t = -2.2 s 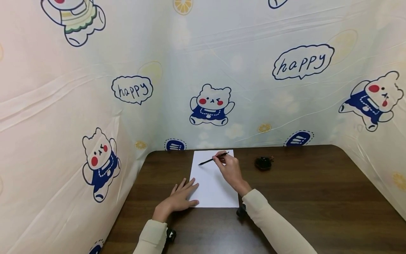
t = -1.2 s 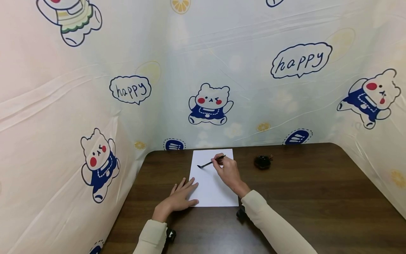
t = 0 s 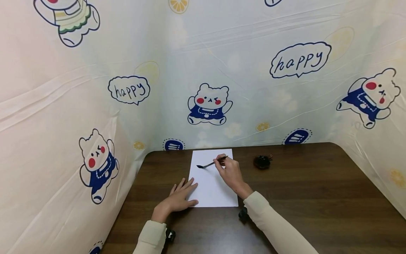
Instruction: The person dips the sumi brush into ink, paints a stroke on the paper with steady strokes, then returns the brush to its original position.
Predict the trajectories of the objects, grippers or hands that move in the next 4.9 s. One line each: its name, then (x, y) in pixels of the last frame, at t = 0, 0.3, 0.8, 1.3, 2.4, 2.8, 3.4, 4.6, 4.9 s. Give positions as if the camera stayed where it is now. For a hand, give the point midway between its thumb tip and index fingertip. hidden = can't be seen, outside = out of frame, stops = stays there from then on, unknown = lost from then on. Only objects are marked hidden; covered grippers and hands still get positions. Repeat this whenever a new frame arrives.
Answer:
black sumi brush: (214, 162) (216, 162) (220, 162) (224, 162) (230, 162) (233, 163) (237, 163) (244, 162) (245, 162)
right hand: (209, 161) (211, 161) (215, 161) (219, 161) (225, 161) (228, 161) (232, 161) (239, 161) (240, 160)

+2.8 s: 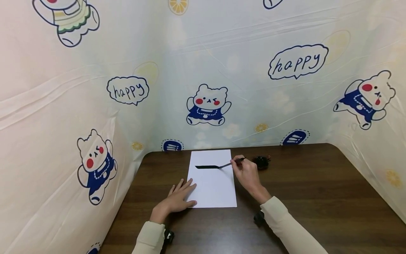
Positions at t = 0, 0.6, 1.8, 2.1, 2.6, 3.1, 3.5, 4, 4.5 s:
black sumi brush: (232, 163) (236, 163) (243, 163) (244, 163) (245, 162) (248, 162) (250, 162) (252, 160) (259, 156)
right hand: (226, 162) (231, 162) (238, 161) (239, 161) (240, 161) (242, 161) (244, 160) (247, 158) (254, 154)

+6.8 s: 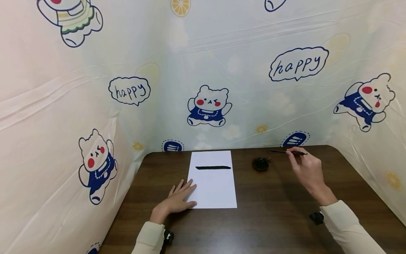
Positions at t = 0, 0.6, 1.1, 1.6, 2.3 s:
black sumi brush: (289, 152) (287, 154) (283, 158) (280, 161) (277, 164)
right hand: (284, 152) (280, 155) (276, 163) (278, 168) (275, 174)

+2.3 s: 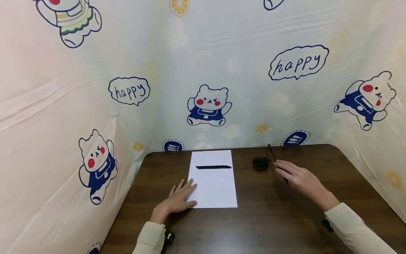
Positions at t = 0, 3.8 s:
black sumi brush: (277, 163) (272, 178)
right hand: (275, 174) (271, 186)

